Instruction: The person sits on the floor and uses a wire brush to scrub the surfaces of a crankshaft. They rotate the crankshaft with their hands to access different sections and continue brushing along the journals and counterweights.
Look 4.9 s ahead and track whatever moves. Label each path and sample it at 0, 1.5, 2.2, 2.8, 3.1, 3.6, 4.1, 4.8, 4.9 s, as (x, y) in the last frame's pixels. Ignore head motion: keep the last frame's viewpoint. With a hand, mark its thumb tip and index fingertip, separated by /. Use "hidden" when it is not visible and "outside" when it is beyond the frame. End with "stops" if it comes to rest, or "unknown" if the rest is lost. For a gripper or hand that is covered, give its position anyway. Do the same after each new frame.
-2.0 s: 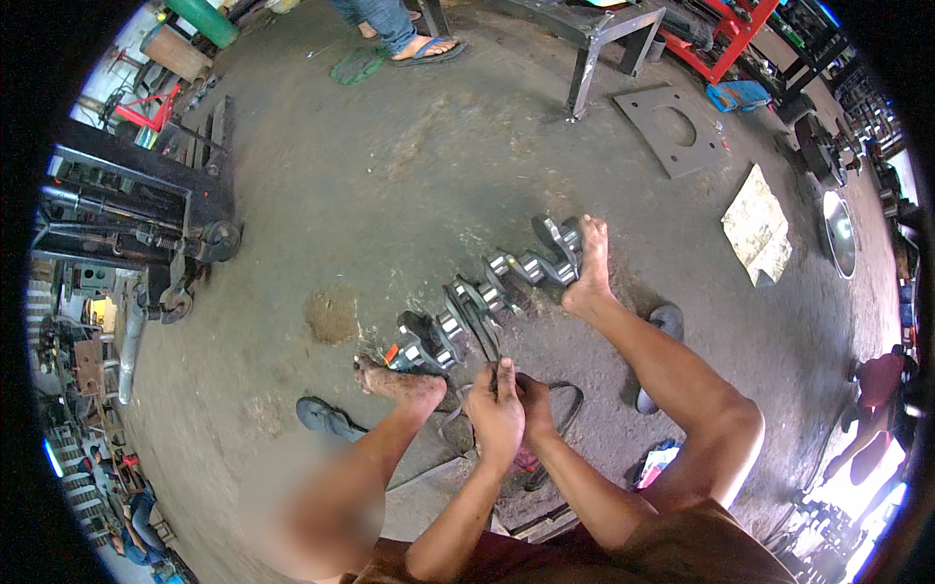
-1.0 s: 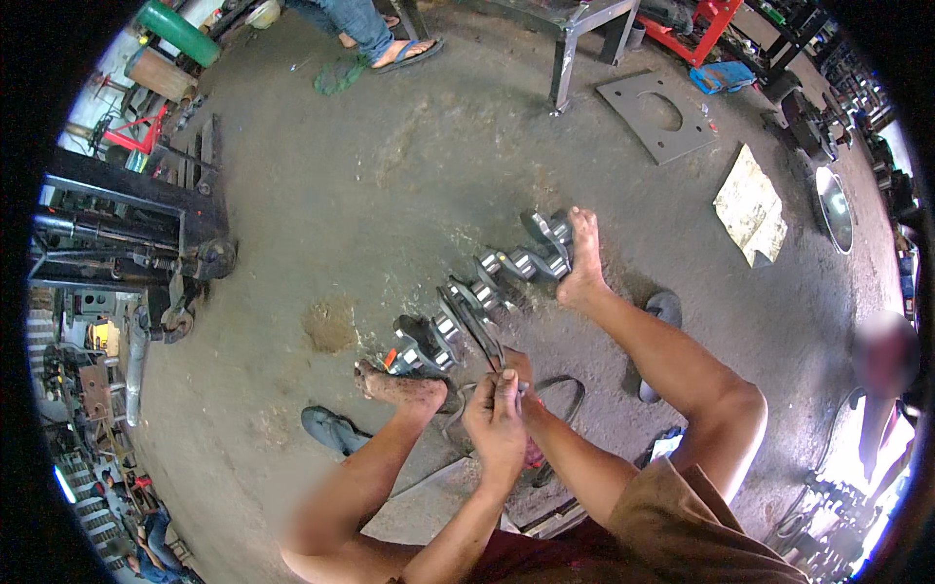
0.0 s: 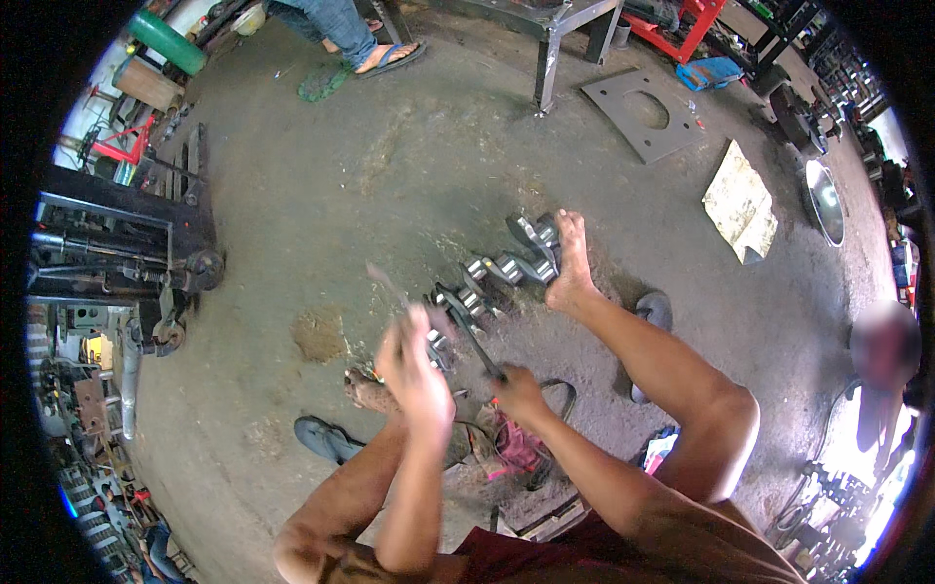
long gray abrasive strip: (465, 324) (463, 326) (547, 456) (491, 490) (428, 466) (568, 444) (552, 390) (490, 307) (492, 307)
left hand: (421, 315)/(438, 322) (508, 365)/(512, 380) (512, 384)/(517, 387) (323, 414)/(333, 409) (234, 458)/(215, 437) (550, 442)/(544, 438) (540, 371)/(527, 376) (472, 282)/(473, 291) (476, 281)/(479, 290)
right hand: (491, 382)/(497, 378) (499, 391)/(500, 386) (592, 529)/(591, 529) (669, 530)/(669, 521) (605, 459)/(610, 456) (592, 448)/(589, 411) (580, 399)/(578, 399) (495, 306)/(496, 303) (493, 302)/(494, 301)

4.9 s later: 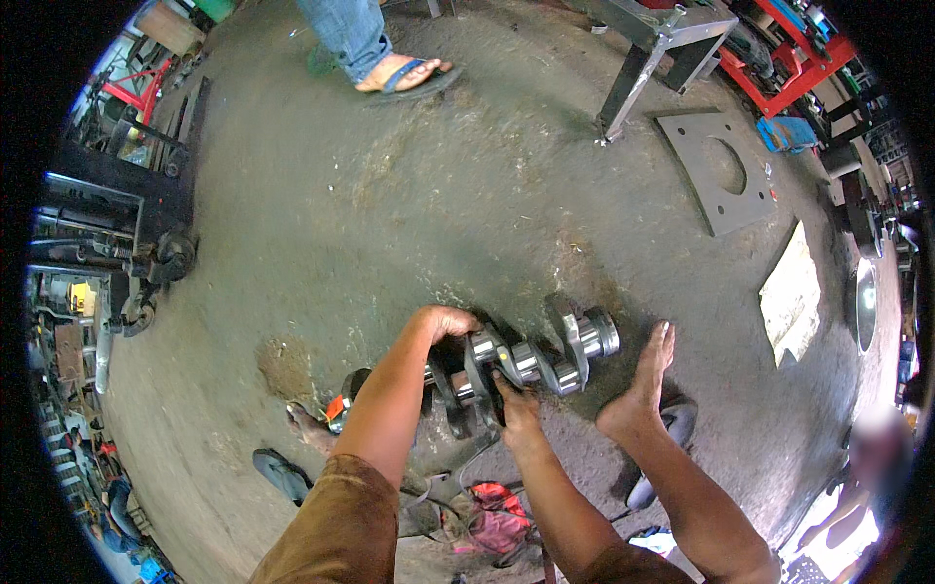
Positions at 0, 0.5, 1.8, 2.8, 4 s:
long gray abrasive strip: (492, 375) (482, 321) (497, 435) (487, 436) (494, 423)
left hand: (479, 338)/(480, 348) (468, 285)/(472, 291) (529, 535)/(536, 532) (515, 577)/(520, 562) (526, 563)/(531, 544)
right hand: (495, 374)/(497, 369) (512, 408)/(511, 418) (629, 366)/(627, 343) (556, 398)/(547, 384) (504, 444)/(497, 444)

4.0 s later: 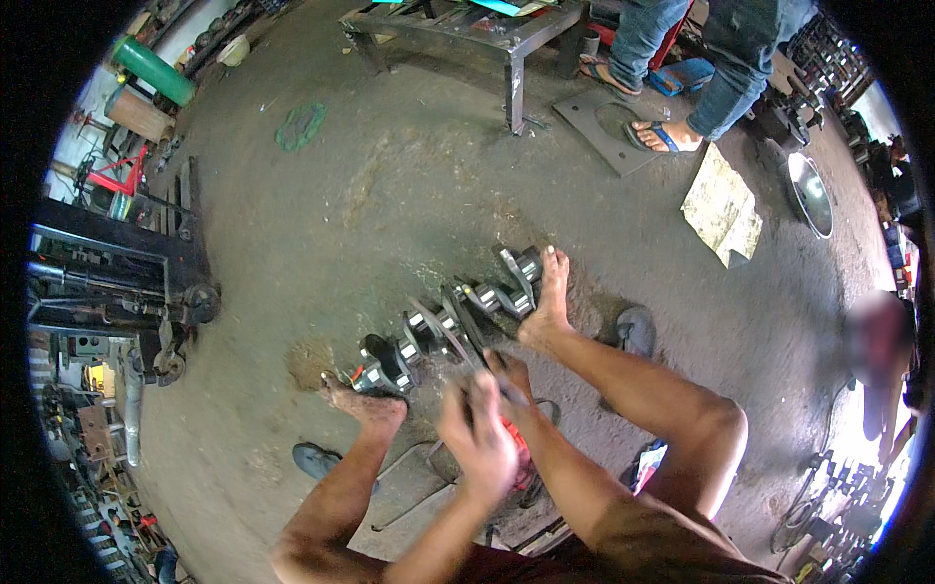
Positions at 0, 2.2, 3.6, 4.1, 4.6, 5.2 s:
steel crankshaft: (450, 320) (450, 320) (450, 320) (450, 320) (451, 329) (478, 404)
long gray abrasive strip: (462, 324) (495, 348) (566, 487) (520, 398) (477, 359) (506, 441)
left hand: (479, 368)/(490, 374) (431, 249)/(443, 260) (480, 414)/(496, 418) (377, 433)/(389, 431) (353, 403)/(360, 386) (336, 414)/(353, 400)
right hand: (488, 366)/(484, 371) (558, 454)/(554, 457) (687, 546)/(677, 540) (677, 343)/(681, 336) (541, 261)/(568, 264) (586, 329)/(586, 334)

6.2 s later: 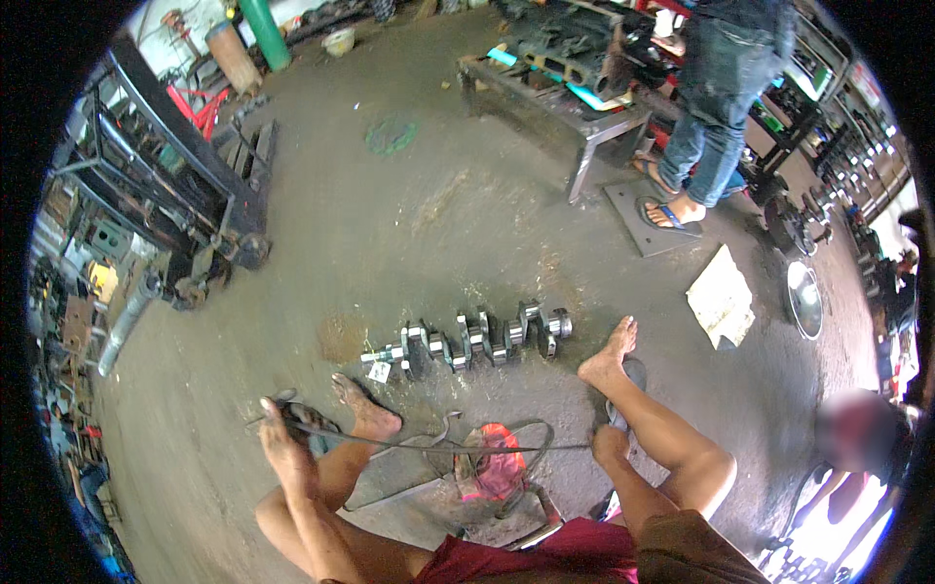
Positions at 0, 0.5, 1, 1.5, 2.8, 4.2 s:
long gray abrasive strip: (446, 450) (476, 470) (492, 448) (488, 419) (480, 399) (503, 384)
left hand: (265, 401)/(298, 400) (472, 478)/(477, 475) (476, 401)/(479, 414) (492, 396)/(480, 403) (486, 341)/(485, 337) (489, 292)/(474, 291)
right hand: (589, 435)/(599, 440) (495, 483)/(492, 449) (512, 475)/(507, 468) (502, 432)/(495, 430) (497, 387)/(492, 388) (513, 441)/(508, 448)

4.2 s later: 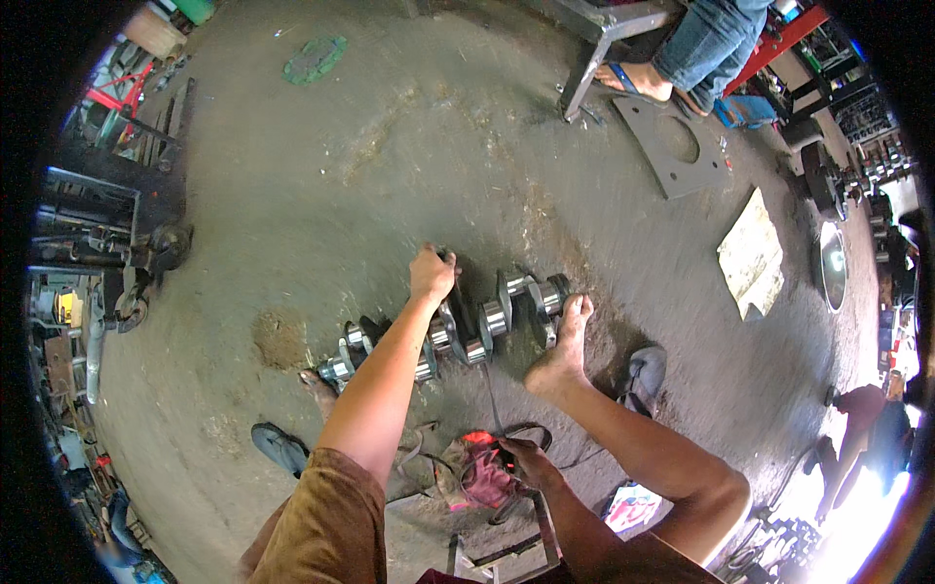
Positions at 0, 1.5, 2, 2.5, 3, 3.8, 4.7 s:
long gray abrasive strip: (485, 377) (483, 406) (485, 417) (493, 423) (488, 429) (501, 406) (500, 404)
left hand: (457, 255)/(435, 253) (498, 489)/(482, 477) (511, 527)/(491, 514) (507, 520)/(524, 513) outside (496, 410)/(501, 420) (519, 461)/(526, 473)
right hand: (503, 440)/(497, 447) (490, 457)/(485, 452) (483, 446)/(476, 455) (497, 446)/(482, 455) (471, 383)/(462, 388) (541, 520)/(534, 525) (519, 477)/(511, 473)

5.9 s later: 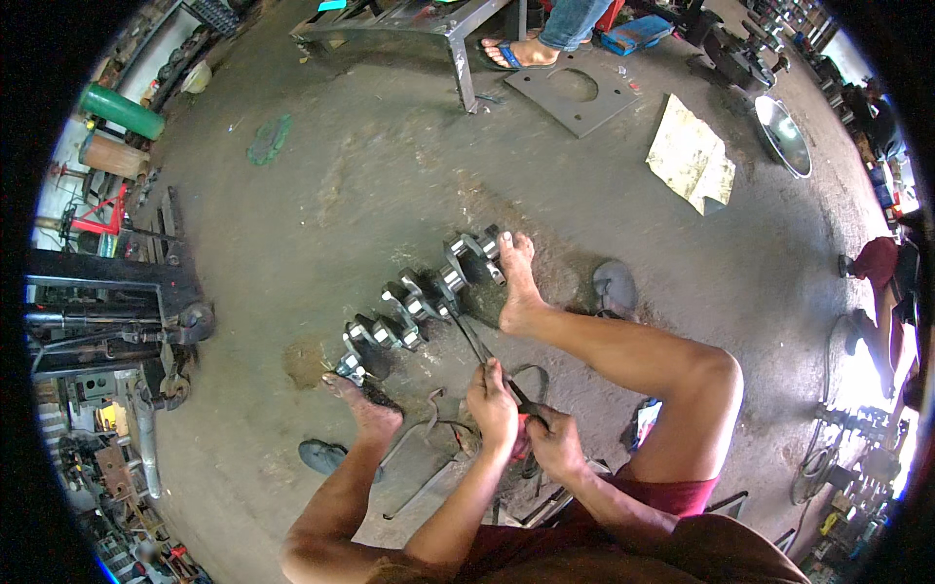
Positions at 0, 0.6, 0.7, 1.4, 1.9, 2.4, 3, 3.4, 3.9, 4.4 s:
long gray abrasive strip: (467, 334) (473, 342) (461, 325) (518, 440) (443, 507) (510, 393) (487, 325) (467, 283) (467, 289) (461, 259)
left hand: (492, 361)/(503, 377) (407, 260)/(427, 282) (439, 332)/(460, 358) (515, 396)/(522, 396) (223, 432)/(237, 420) (494, 392)/(498, 395) (465, 299)/(451, 309) (453, 240)/(447, 255) (459, 264)/(463, 268) (413, 183)/(416, 189)
right hand: (530, 419)/(525, 414) (530, 426)/(532, 419) (502, 379)/(503, 376) (579, 538)/(578, 522) (676, 527)/(676, 512) (514, 415)/(515, 381) (492, 344)/(493, 344) (471, 286)/(467, 287) (473, 287)/(464, 287) (517, 371)/(519, 382)

